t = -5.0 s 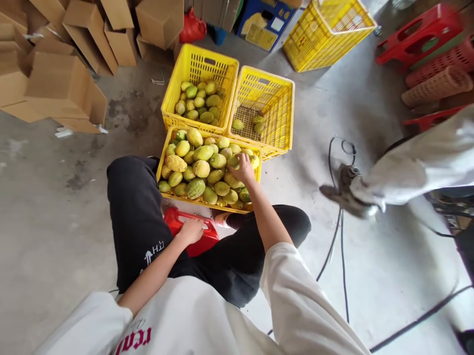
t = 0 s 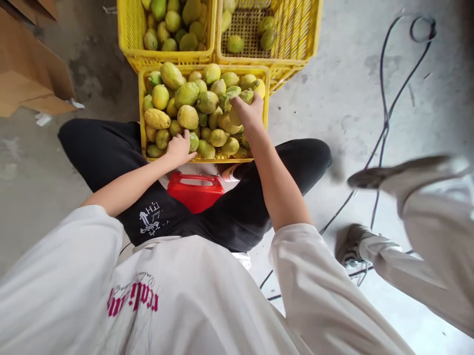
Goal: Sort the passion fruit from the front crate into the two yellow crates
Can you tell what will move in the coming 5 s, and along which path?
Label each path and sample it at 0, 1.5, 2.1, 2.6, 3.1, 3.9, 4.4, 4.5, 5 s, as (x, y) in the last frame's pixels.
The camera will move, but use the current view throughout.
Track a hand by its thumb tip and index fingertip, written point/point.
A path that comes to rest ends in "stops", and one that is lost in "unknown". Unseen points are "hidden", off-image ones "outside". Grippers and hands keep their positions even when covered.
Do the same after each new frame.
large bumpy green fruit: (192, 142) (194, 119) (187, 122) (189, 125) (193, 127) (195, 124) (199, 115) (200, 118) (196, 121)
smooth yellow-green fruit: (237, 112) (243, 115) (238, 130) (232, 120) (221, 124) (223, 124) (223, 121) (222, 124) (218, 126)
left hand: (204, 156)/(185, 130) (199, 92)/(196, 107) (188, 89)/(189, 108) (191, 97)/(194, 113) (210, 107)/(204, 118) (194, 103)/(200, 108) (192, 101)/(200, 98) (196, 104)/(203, 98) (186, 104)/(197, 101)
right hand: (225, 97)/(236, 96) (253, 67)/(238, 102) (243, 96)/(232, 119) (229, 93)/(228, 111) (223, 99)/(218, 111) (216, 99)/(217, 113) (216, 99)/(220, 107) (214, 102)/(220, 109) (220, 104)/(224, 111)

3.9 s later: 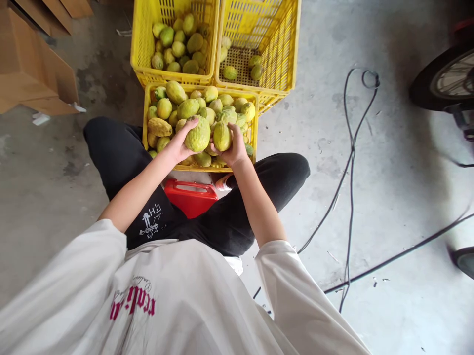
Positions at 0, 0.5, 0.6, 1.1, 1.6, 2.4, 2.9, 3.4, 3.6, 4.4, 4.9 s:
left hand: (198, 116)/(202, 121) (196, 114)/(202, 113) (200, 117)/(205, 113) (190, 116)/(199, 115) (206, 128)/(205, 122) (203, 122)/(204, 121) (197, 124)/(203, 124) (201, 126)/(203, 121) (198, 129)/(201, 123) (199, 128)/(201, 120) (195, 122)/(200, 119)
right hand: (217, 115)/(217, 126) (218, 114)/(220, 122) (215, 117)/(219, 124) (221, 119)/(223, 125) (211, 128)/(220, 131) (212, 128)/(217, 125) (218, 124)/(221, 126) (209, 127)/(216, 128) (212, 130)/(219, 126) (209, 129)/(219, 128) (218, 120)/(218, 127)

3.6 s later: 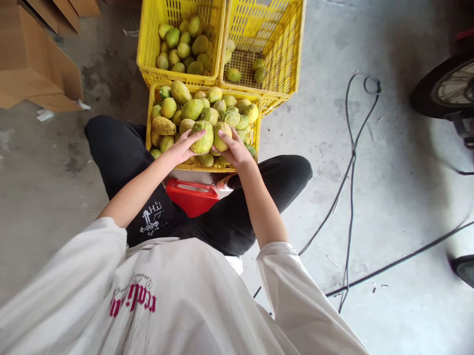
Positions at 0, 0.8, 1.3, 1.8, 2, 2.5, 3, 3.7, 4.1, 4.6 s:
left hand: (202, 129)/(205, 123) (202, 127)/(205, 119) (199, 121)/(203, 118) (199, 124)/(206, 121) (197, 125)/(203, 120) (205, 125)/(205, 124) (199, 118)/(203, 118) (198, 125)/(205, 119) (202, 119)/(204, 114) (198, 128)/(203, 120)
right hand: (216, 129)/(222, 125) (213, 129)/(223, 127) (221, 120)/(221, 127) (213, 129)/(221, 128) (221, 124)/(222, 128) (207, 133)/(213, 134) (220, 126)/(221, 128) (221, 124)/(223, 127) (219, 126)/(220, 125) (217, 126)/(221, 127)

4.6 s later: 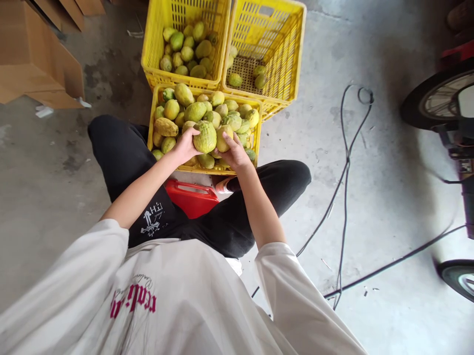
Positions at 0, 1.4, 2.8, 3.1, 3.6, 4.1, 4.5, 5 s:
large bumpy green fruit: (204, 137) (198, 129) (199, 134) (206, 133) (202, 136) (202, 132) (206, 140) (207, 132)
left hand: (201, 130)/(207, 123) (201, 120)/(206, 116) (194, 122)/(202, 119) (203, 123)/(209, 120) (199, 125)/(207, 122) (203, 116)/(208, 115) (209, 131)/(211, 124) (205, 126)/(208, 123)
right hand: (221, 129)/(224, 131) (220, 131)/(220, 130) (219, 133)/(220, 132) (216, 135)/(226, 133) (228, 122)/(217, 128) (221, 123)/(218, 127) (221, 127)/(225, 128) (226, 123)/(219, 128)

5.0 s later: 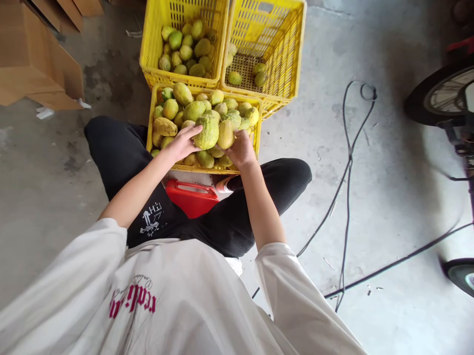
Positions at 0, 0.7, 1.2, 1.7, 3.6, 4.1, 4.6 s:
large bumpy green fruit: (206, 131) (203, 140) (196, 147) (192, 152) (174, 55) stops
smooth yellow-green fruit: (226, 134) (221, 140) (214, 155) (269, 46) hidden hidden hidden
left hand: (204, 126)/(207, 122) (200, 130)/(207, 124) (205, 133)/(202, 139) (208, 138)/(196, 143) (202, 170)/(207, 156) (199, 188)/(200, 183) (221, 186)/(229, 160)
right hand: (225, 122)/(218, 127) (216, 134)/(219, 130) (203, 147)/(205, 150) (241, 105)/(254, 82) unknown

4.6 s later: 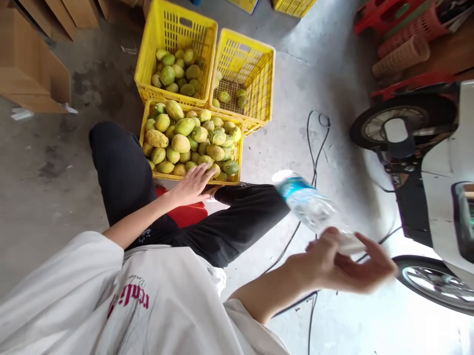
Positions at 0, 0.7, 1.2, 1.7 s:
clear plastic water bottle: (311, 207) (212, 213) (211, 220) (212, 225)
white bottle cap: (353, 244) (232, 210) (231, 220) (280, 204)
left hand: (208, 195)/(215, 171) (205, 227)/(211, 207) (205, 235)/(213, 217) (206, 239)/(212, 219)
right hand: (318, 223)/(327, 216) (220, 199)/(231, 209) (222, 222)/(218, 216) (272, 205)/(277, 198)

